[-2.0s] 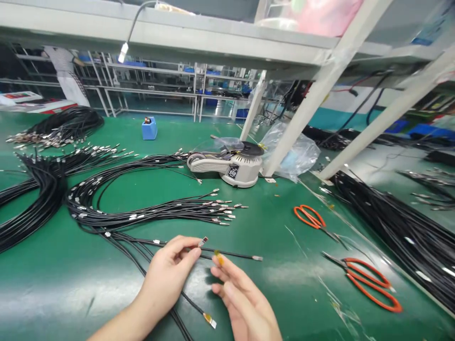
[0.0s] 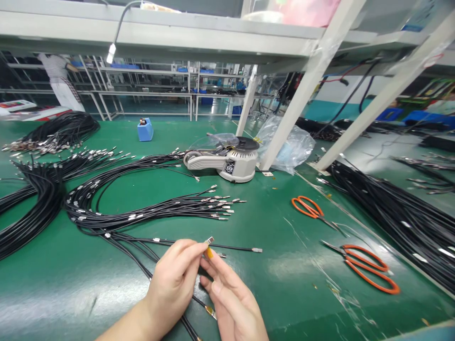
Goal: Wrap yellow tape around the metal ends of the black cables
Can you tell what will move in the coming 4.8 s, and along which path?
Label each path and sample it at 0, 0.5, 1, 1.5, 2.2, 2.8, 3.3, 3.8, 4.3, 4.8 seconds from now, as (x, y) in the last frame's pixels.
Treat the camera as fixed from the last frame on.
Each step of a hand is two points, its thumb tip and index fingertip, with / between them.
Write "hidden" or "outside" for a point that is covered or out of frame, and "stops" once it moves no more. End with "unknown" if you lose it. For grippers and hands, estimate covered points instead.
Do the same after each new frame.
black cable with metal end: (208, 242) (204, 246) (204, 250) (203, 254) (204, 253) (188, 287) (209, 279) (216, 276) stops
piece of yellow tape: (209, 252) (208, 251) (207, 251) (205, 255) (205, 254) (189, 288) (212, 280) (217, 277) hidden hidden
left hand: (197, 255)/(211, 247) (198, 253)/(207, 250) (198, 255)/(206, 254) (200, 253)/(202, 268) (206, 255)/(199, 269) (190, 284)/(180, 300) (204, 273)/(208, 282) (212, 277)/(223, 271) (210, 278)/(220, 276) (213, 271)/(220, 274)
right hand: (218, 277)/(212, 254) (217, 275)/(210, 252) (209, 256)/(206, 261) (207, 256)/(203, 259) (206, 255)/(201, 262) (193, 282)/(185, 284) (222, 280)/(219, 275) (222, 277)/(221, 272) (221, 277)/(219, 278) (221, 274)/(219, 276)

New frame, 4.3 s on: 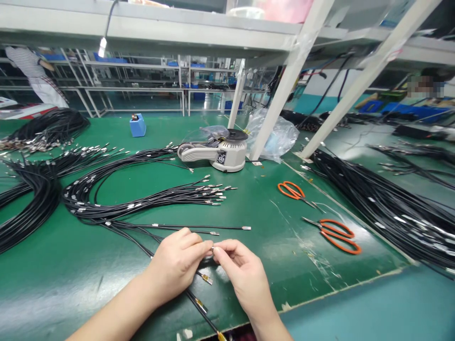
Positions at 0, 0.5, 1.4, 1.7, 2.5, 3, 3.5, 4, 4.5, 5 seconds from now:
black cable with metal end: (213, 248) (211, 246) (205, 253) (202, 249) hidden hidden hidden (196, 269) stops
black cable with metal end: (205, 233) (205, 233) (205, 233) (206, 236) (218, 221) (210, 214) (201, 207) (196, 214) stops
piece of yellow tape: hidden hidden (209, 253) (210, 250) hidden hidden hidden (206, 276) stops
piece of yellow tape: hidden hidden hidden hidden hidden (253, 132) (257, 137) (205, 225) stops
left hand: (205, 249)/(214, 248) (208, 244)/(214, 247) (202, 246)/(202, 258) (193, 231)/(197, 231) (207, 224)/(209, 232) unknown
right hand: (214, 247)/(213, 249) (214, 245)/(213, 248) (214, 249)/(213, 255) (214, 246)/(215, 250) (252, 198)/(250, 201) (254, 129)/(252, 130) (255, 137)/(252, 140) (210, 246)/(209, 229) (205, 256)/(207, 235) (206, 257)/(208, 234)

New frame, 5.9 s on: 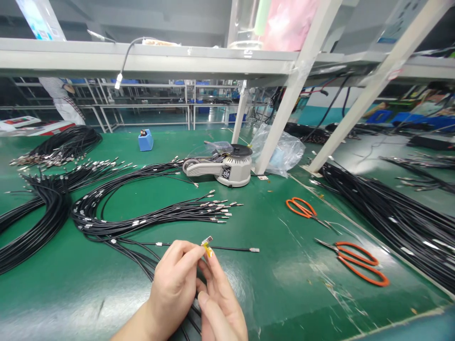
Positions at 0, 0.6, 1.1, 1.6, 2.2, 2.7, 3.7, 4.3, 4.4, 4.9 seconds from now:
black cable with metal end: (205, 243) (206, 242) (203, 241) (205, 246) (204, 250) (204, 250) (204, 250) (205, 255) (205, 255) (207, 251)
left hand: (193, 256)/(210, 252) (194, 258)/(209, 247) (196, 249)/(205, 243) (198, 253)/(207, 248) (202, 249)/(202, 259) (204, 249)/(200, 261) (207, 248)/(199, 264) (207, 254)/(199, 267) (207, 257)/(200, 268) (206, 255)/(203, 262)
right hand: (204, 289)/(212, 257) (202, 287)/(209, 256) (217, 270)/(214, 252) (210, 252)/(209, 260) (209, 255)/(208, 262) (208, 254)/(206, 262) (206, 254)/(205, 261) (206, 257)/(205, 263) (207, 257)/(206, 263) (211, 260)/(211, 268)

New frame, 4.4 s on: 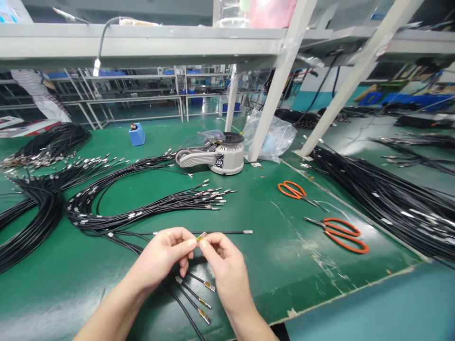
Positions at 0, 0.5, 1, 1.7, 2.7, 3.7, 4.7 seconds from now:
black cable with metal end: (199, 239) (201, 235) (200, 236) (199, 235) (206, 252) (211, 267) (213, 265)
piece of yellow tape: (200, 239) (203, 237) (201, 236) (199, 235) (207, 252) (212, 266) (214, 265)
left hand: (201, 239)/(195, 250) (200, 238)/(198, 245) (198, 235)/(198, 247) (201, 234)/(194, 249) (203, 252)/(197, 263) (209, 268)/(214, 273) (209, 265)/(212, 269)
right hand: (201, 240)/(200, 246) (205, 243)/(205, 250) (203, 240)/(202, 247) (201, 238)/(200, 246) (218, 247)/(214, 244) (220, 269)/(215, 267) (220, 266)/(218, 268)

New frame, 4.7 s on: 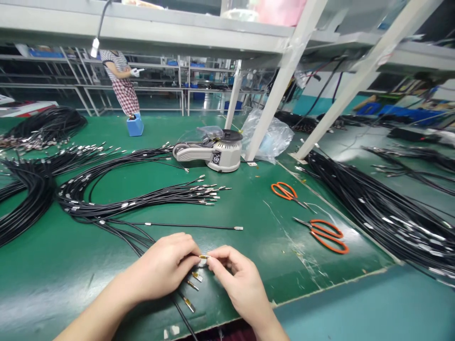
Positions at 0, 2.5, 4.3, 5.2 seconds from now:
black cable with metal end: (216, 227) hidden hidden (238, 254)
piece of yellow tape: hidden (230, 198) (250, 261) (242, 264)
right hand: (208, 258)/(206, 260) (247, 200)/(233, 195) (253, 263)/(244, 263) (255, 302)/(244, 266)

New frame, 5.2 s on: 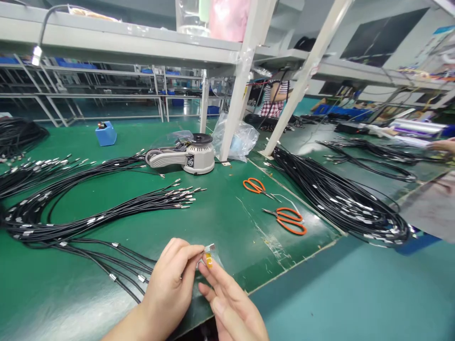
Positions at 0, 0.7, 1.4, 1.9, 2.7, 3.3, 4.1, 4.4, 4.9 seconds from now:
black cable with metal end: (205, 250) (206, 252) (205, 251) (200, 248) (195, 249) (193, 246) (190, 249) (184, 257) (205, 264)
piece of yellow tape: (209, 260) (209, 259) (208, 258) (203, 248) (196, 250) (194, 245) (191, 248) (185, 257) (208, 264)
left hand: (196, 256)/(207, 252) (190, 262)/(212, 258) (193, 259)/(208, 248) (192, 255)/(202, 245) (194, 249)/(193, 265) (196, 244)/(191, 260) (192, 247)/(184, 267) (185, 256)/(174, 277) (196, 266)/(205, 270)
right hand: (219, 293)/(212, 261) (222, 289)/(213, 260) (219, 281)/(209, 257) (213, 262)/(209, 255) (201, 253)/(198, 260) (198, 248)/(196, 258) (196, 247)/(194, 255) (189, 254)/(185, 247) (218, 269)/(215, 267)

